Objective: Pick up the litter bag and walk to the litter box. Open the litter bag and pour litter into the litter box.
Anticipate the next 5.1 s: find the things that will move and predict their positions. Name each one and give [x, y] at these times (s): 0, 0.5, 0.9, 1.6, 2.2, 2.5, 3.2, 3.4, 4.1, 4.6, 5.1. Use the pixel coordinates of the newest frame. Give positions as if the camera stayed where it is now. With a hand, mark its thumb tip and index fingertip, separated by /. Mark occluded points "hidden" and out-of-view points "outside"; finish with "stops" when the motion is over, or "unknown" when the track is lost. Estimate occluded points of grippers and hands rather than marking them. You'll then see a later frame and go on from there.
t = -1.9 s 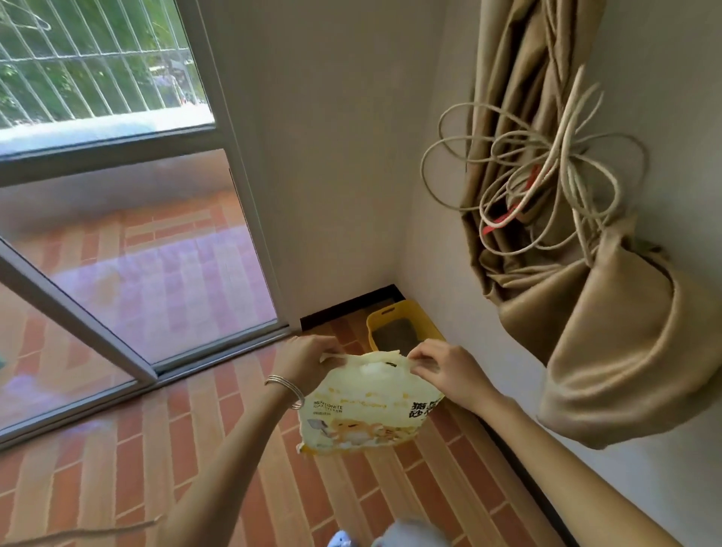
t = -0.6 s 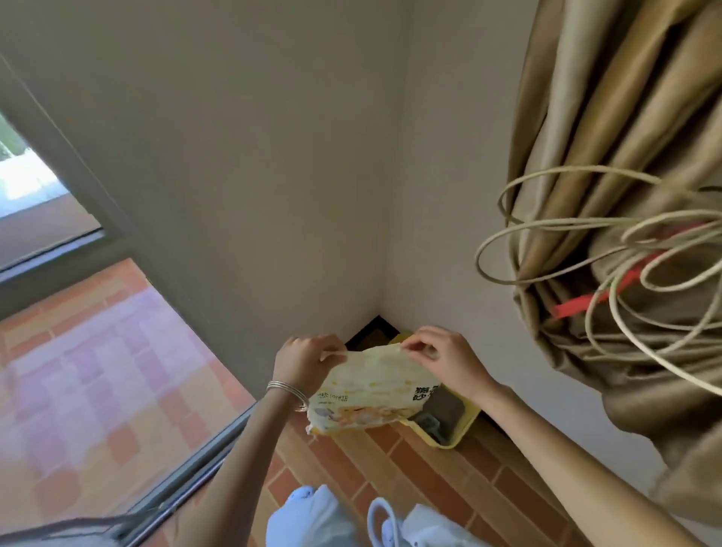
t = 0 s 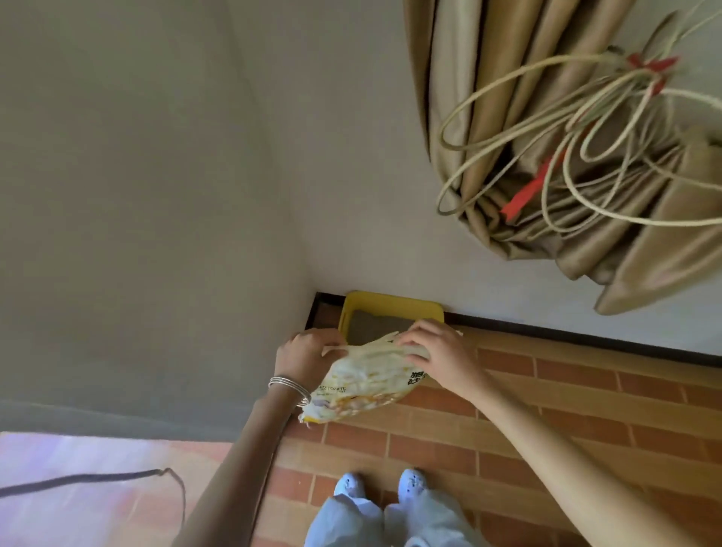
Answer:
yellow and white cat litter bag: [363, 379] [388, 378] [384, 379] [379, 365] [380, 357] [381, 355] [380, 351] [383, 351] [394, 359] [399, 353] [396, 352]
left hand: [343, 344]/[343, 343] [370, 359]/[369, 358] [374, 364]/[375, 362] [359, 348]/[353, 330] [369, 391]/[361, 371] [369, 394]/[352, 372] [363, 383]/[359, 380] [359, 381]/[358, 381] [368, 368]/[366, 367] [371, 397]/[364, 374] [380, 396]/[364, 375]
right hand: [403, 358]/[400, 346] [410, 364]/[410, 358] [403, 369]/[404, 364] [407, 358]/[424, 341] [398, 389]/[408, 372] [394, 393]/[403, 378] [392, 396]/[404, 378] [400, 393]/[408, 378] [413, 385]/[416, 379] [411, 381]/[416, 374] [409, 381]/[413, 373]

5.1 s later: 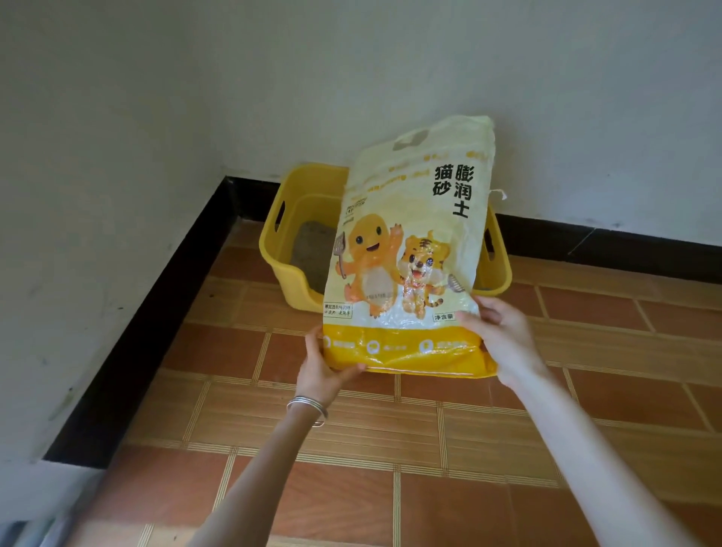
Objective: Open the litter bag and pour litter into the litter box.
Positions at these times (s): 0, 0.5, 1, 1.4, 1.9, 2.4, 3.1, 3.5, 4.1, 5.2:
yellow and white cat litter bag: [411, 248] [390, 253] [392, 250] [398, 262] [389, 268] [401, 241] [400, 263] [396, 284] [396, 308] [394, 312]
left hand: [372, 371]/[328, 328] [340, 351]/[329, 335] [320, 330]/[312, 328] [342, 368]/[325, 295] [318, 356]/[314, 318] [316, 314]/[316, 291] [310, 300]/[313, 278] [306, 353]/[313, 335] [341, 321]/[327, 326] [357, 306]/[329, 289]
right hand: [455, 313]/[461, 295] [452, 363]/[462, 284] [452, 366]/[465, 300] [475, 326]/[492, 287] [457, 347]/[476, 292] [470, 312]/[489, 272] [471, 310]/[488, 268] [462, 359]/[481, 320] [448, 415]/[457, 379] [437, 325]/[450, 306]

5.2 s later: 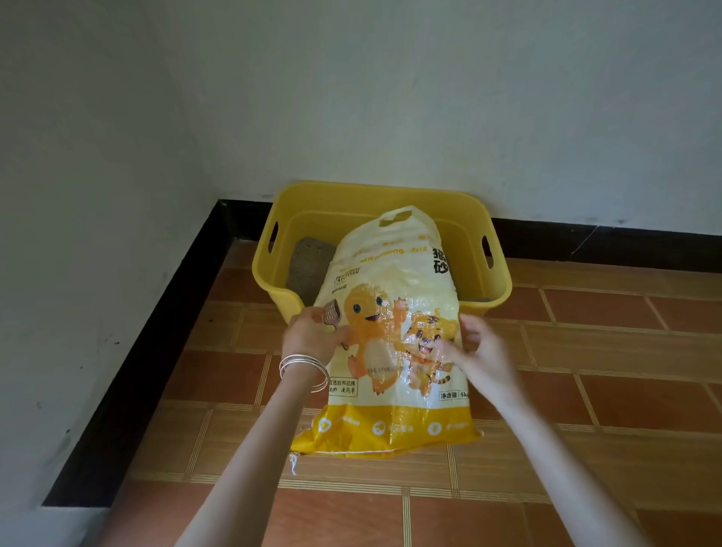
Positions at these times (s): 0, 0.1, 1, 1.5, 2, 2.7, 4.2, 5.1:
yellow and white cat litter bag: [390, 329] [390, 329] [397, 320] [410, 319] [406, 315] [395, 337] [393, 313] [394, 374]
left hand: [353, 326]/[324, 309] [355, 315]/[324, 298] [379, 270]/[328, 259] [380, 272]/[337, 255] [392, 270]/[362, 246] [367, 300]/[364, 295] [391, 179]/[385, 181] [415, 227]/[419, 240]
right hand: [435, 342]/[447, 321] [434, 315]/[445, 296] [427, 257]/[432, 236] [445, 265]/[453, 243] [439, 261]/[446, 244] [442, 298]/[462, 305] [444, 204]/[438, 208] [464, 257]/[448, 259]

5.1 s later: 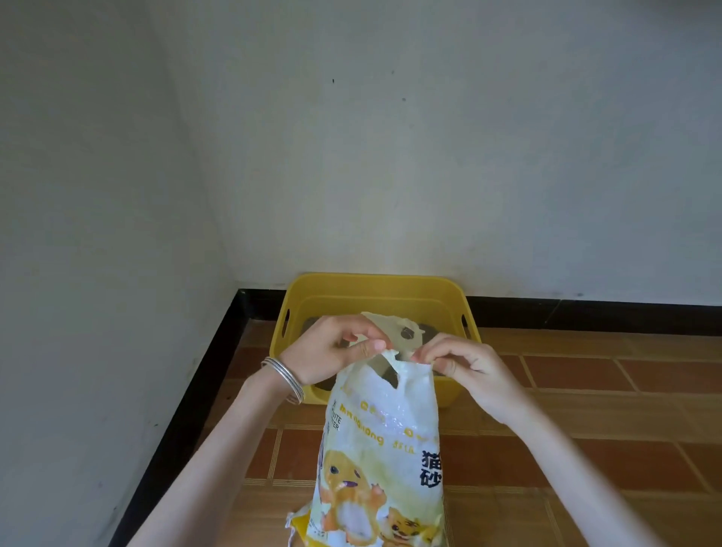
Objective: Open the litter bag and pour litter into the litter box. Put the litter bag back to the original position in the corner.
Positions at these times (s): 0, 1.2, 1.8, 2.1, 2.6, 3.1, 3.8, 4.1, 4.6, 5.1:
yellow and white cat litter bag: [381, 449] [390, 438] [384, 448] [384, 441] [395, 373] hidden hidden hidden hidden hidden
left hand: [391, 343]/[396, 347] [312, 365]/[302, 348] [333, 371]/[329, 356] [331, 382]/[328, 384] [320, 340]/[302, 321] unknown
right hand: [427, 360]/[414, 363] [481, 351]/[482, 353] [428, 392]/[438, 378] [430, 397]/[447, 393] [477, 331]/[481, 332] unknown

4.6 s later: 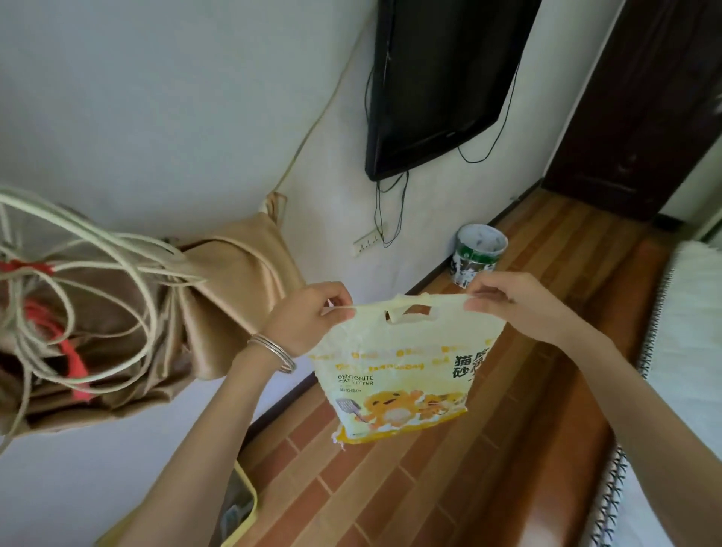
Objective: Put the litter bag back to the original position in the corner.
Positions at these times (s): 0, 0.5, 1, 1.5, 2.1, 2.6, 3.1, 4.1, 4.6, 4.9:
yellow and white cat litter bag: [403, 367] [451, 289] [463, 228] [509, 204] [583, 182] [593, 160] [595, 139] [636, 118] [634, 106] [633, 98]
left hand: [352, 312]/[348, 312] [421, 234]/[416, 233] [451, 179]/[445, 180] [494, 167]/[491, 166] [562, 150]/[561, 147] [578, 130]/[578, 128] [588, 111]/[584, 110] [619, 99]/[620, 97] [624, 87]/[620, 90] [626, 79]/[622, 82]
right hand: [464, 305]/[467, 308] [510, 242]/[514, 243] [523, 196]/[526, 198] [563, 182]/[566, 180] [628, 155]/[632, 155] [635, 137]/[638, 139] [634, 119]/[636, 120] [664, 97]/[665, 98] [659, 93]/[659, 95] [659, 85]/[659, 86]

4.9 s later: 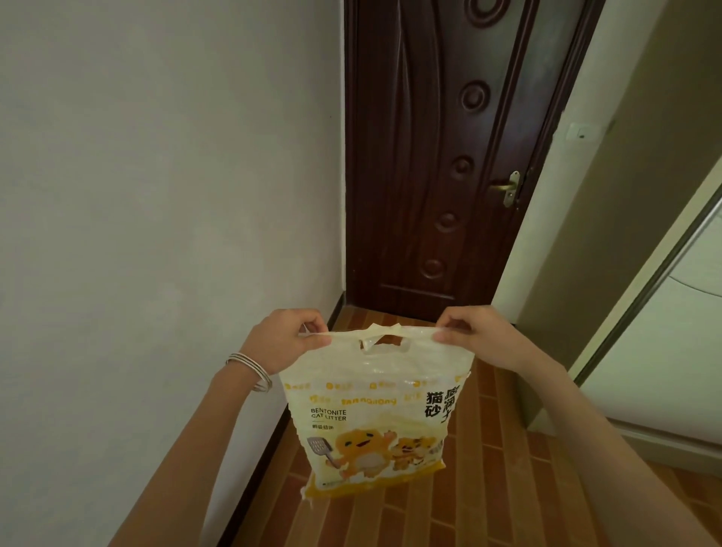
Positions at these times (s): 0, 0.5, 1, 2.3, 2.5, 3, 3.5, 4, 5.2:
yellow and white cat litter bag: [373, 409] [399, 328] [432, 277] [368, 222] [368, 220] [367, 234] [351, 308] [335, 338] [325, 338]
left hand: [332, 338]/[325, 340] [361, 289]/[359, 288] [389, 253]/[391, 252] [343, 218]/[344, 215] [344, 219]/[346, 216] [343, 238]/[345, 235] [336, 314]/[334, 316] [319, 344]/[318, 346] [301, 348]/[294, 344]
right hand: [433, 335]/[435, 339] [438, 283]/[440, 284] [447, 238]/[448, 238] [373, 201]/[375, 200] [368, 203]/[369, 200] [359, 217]/[359, 216] [350, 292]/[349, 292] [329, 321]/[330, 319] [318, 318]/[310, 311]

